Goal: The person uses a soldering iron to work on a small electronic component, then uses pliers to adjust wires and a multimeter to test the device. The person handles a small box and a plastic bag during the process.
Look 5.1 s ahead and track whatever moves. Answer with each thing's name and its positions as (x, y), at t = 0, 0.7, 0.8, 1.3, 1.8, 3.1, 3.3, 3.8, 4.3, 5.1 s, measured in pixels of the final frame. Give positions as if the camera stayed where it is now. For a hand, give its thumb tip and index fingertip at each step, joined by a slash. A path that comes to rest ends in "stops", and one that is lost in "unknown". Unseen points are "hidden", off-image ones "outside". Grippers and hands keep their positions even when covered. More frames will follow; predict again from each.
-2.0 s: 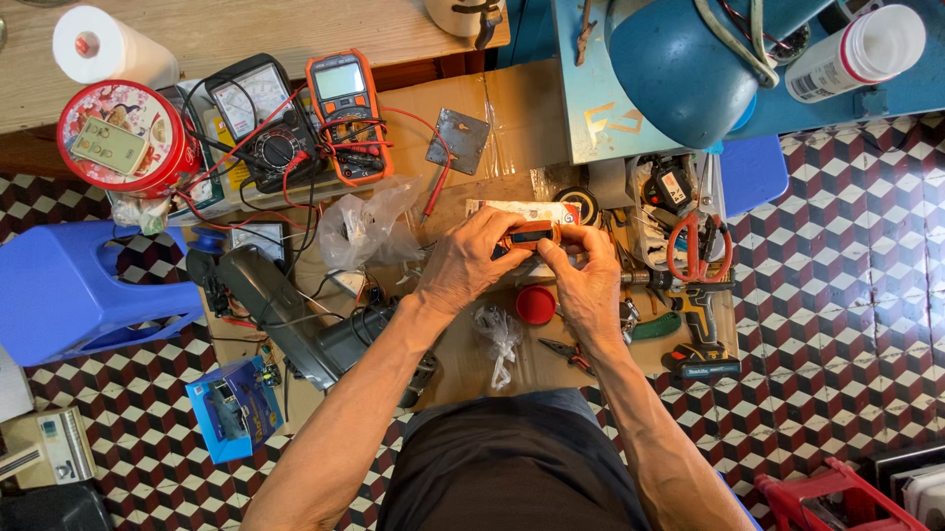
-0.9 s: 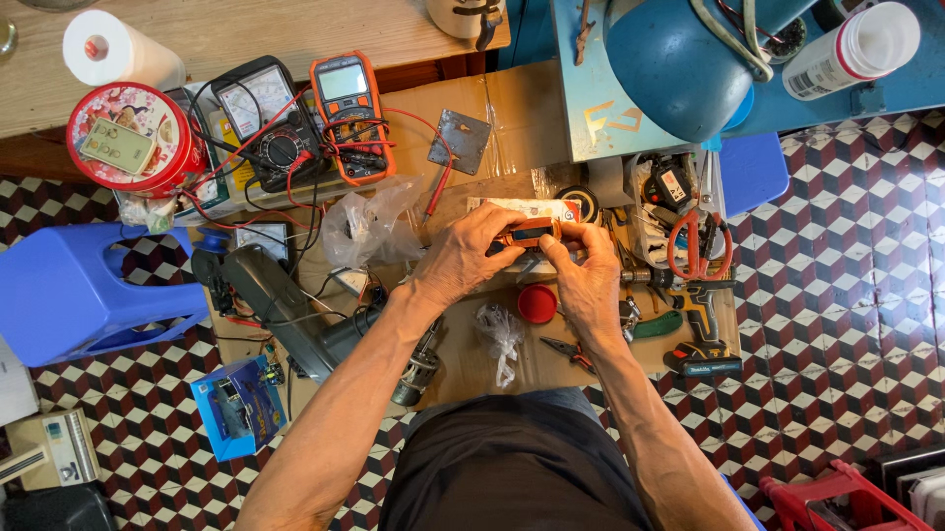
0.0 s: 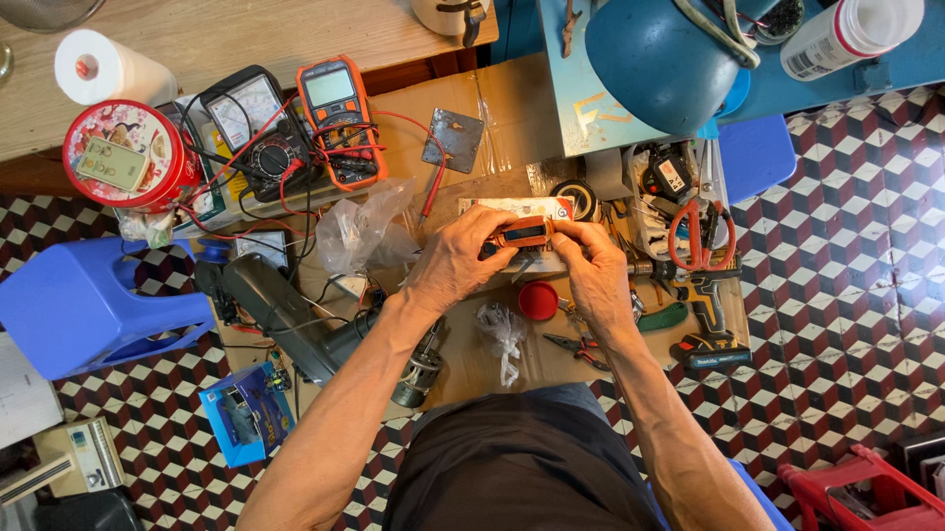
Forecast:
small orange and black component casing: (521, 233) (519, 233) (520, 233) (523, 233) (521, 233) (521, 228) (487, 206) (452, 234) (465, 229) (511, 239)
small flat blue piece: hidden hidden hidden hidden hidden hidden (505, 249) (505, 249) (506, 246) (517, 227)
left hand: (513, 254)/(513, 218) (513, 254)/(513, 218) (513, 252)/(513, 216) (513, 254)/(513, 218) (513, 254)/(513, 220) (520, 246)/(511, 213) (487, 226)/(476, 198) (453, 253)/(437, 226) (464, 244)/(450, 218) (511, 254)/(510, 222)
right hand: (558, 238)/(552, 228) (555, 241)/(550, 232) (553, 241)/(551, 229) (563, 217)/(556, 209) (551, 213)/(548, 210) (585, 218)/(573, 217) (575, 255)/(573, 267) (517, 285)/(528, 268) (509, 255)/(520, 233) (530, 235)/(528, 224)

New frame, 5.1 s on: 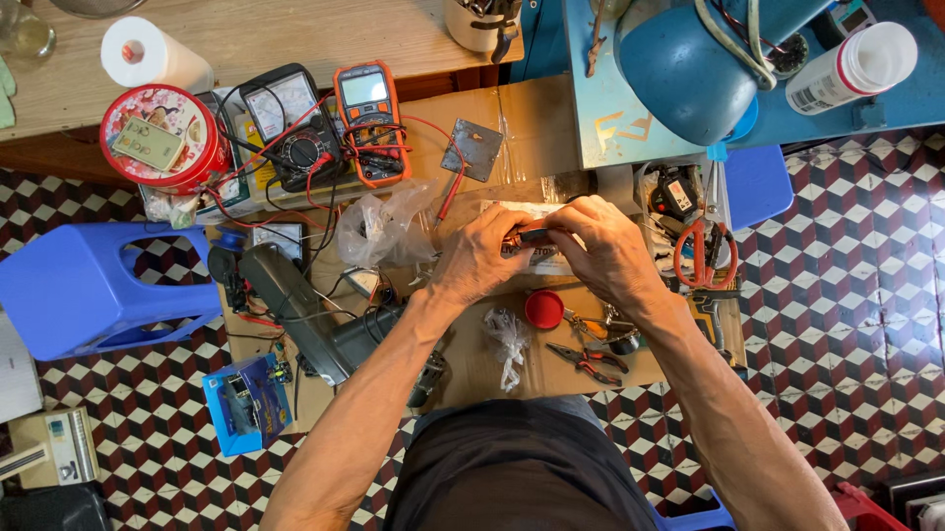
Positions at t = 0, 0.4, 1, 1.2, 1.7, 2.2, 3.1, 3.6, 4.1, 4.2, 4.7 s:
right hand: (551, 235)/(549, 224) (561, 223)/(562, 199) (552, 234)/(551, 222) (538, 235)/(543, 227) (535, 242)/(535, 233) (548, 239)/(535, 231) (546, 242)/(531, 229) (553, 241)/(538, 229) (551, 248)/(535, 232) stops

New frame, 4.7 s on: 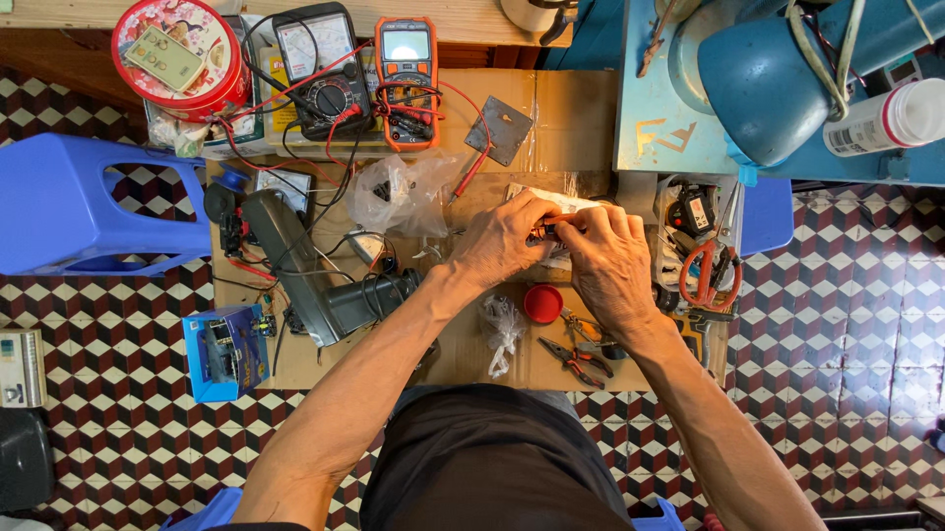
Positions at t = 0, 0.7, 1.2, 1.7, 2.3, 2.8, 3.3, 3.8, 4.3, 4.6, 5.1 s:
small orange and black component casing: (546, 229) (564, 226) (558, 218) (567, 224) (568, 227) (565, 227) (565, 227) (566, 227) (569, 228) stops
thin dark metal strip: hidden (563, 251) (563, 243) (626, 238) (610, 228) (595, 222) stops
left hand: (550, 245)/(554, 214) (549, 238)/(553, 213) (546, 233)/(548, 203) (557, 238)/(558, 207) (557, 241)/(559, 213) (554, 241)/(556, 212) (555, 241)/(556, 213) (554, 242)/(558, 212) (563, 251)/(564, 213) (569, 247)/(573, 225) (568, 243)/(564, 228)
right hand: (574, 243)/(561, 226) (626, 271)/(623, 268) (575, 244)/(616, 236) (631, 243)/(628, 247) (612, 233)/(612, 239) (596, 237)/(600, 244) stops

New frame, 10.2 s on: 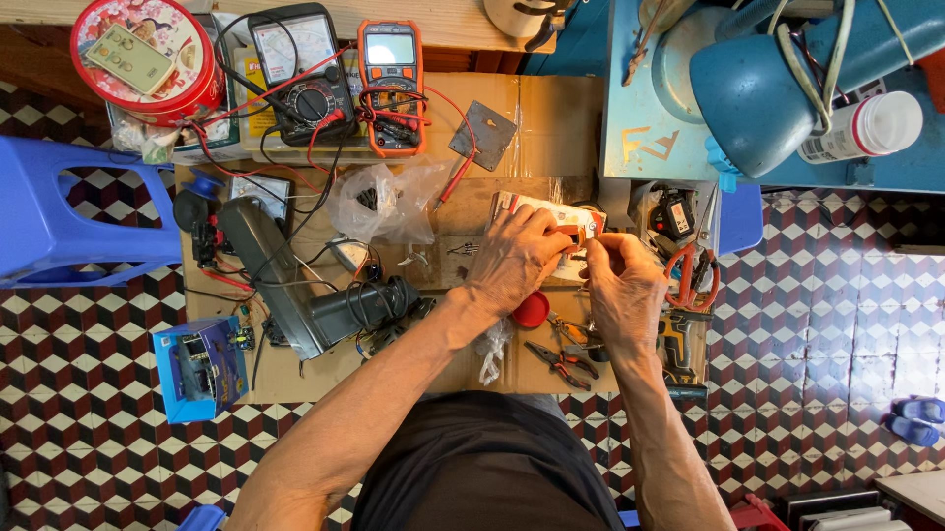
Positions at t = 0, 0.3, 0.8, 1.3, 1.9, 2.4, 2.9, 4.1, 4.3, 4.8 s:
thin dark metal strip: (583, 237) (606, 236) (610, 227) (586, 220) (577, 223) (575, 221) hidden (574, 224) (573, 220) (619, 253)
right hand: (592, 244)/(593, 244) (618, 249)/(615, 238) (626, 243)/(625, 233) (591, 230)/(594, 217) (584, 237)/(591, 226) (579, 234)/(589, 227) (573, 232)/(585, 232) (582, 231)/(592, 236) (582, 224)/(591, 230) (646, 262)/(630, 248)

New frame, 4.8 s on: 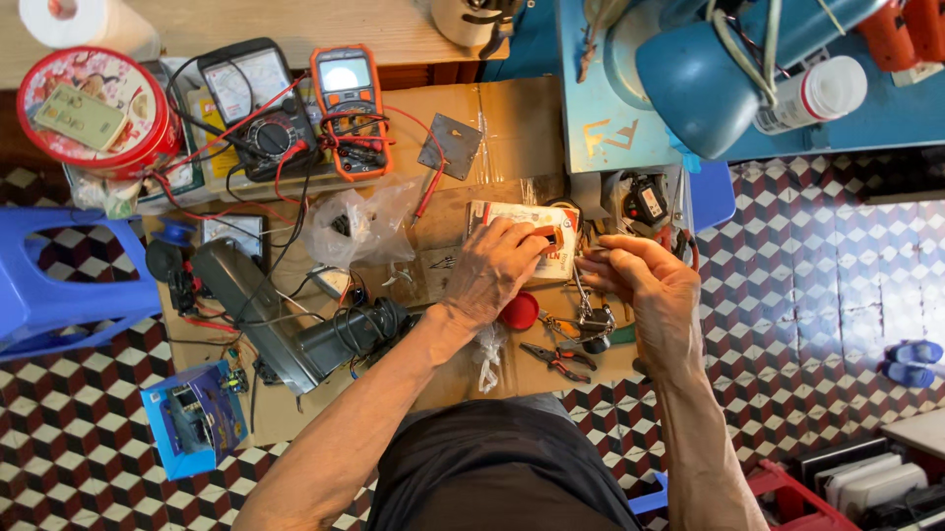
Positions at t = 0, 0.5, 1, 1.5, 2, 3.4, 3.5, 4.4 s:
thin dark metal strip: (595, 248) (579, 235) (571, 243) (561, 236) stops
right hand: (622, 253)/(605, 241) (589, 244)/(589, 242) (579, 254)/(580, 241) (565, 246)/(573, 238) (562, 246)/(569, 238) (561, 248)/(569, 247) stops

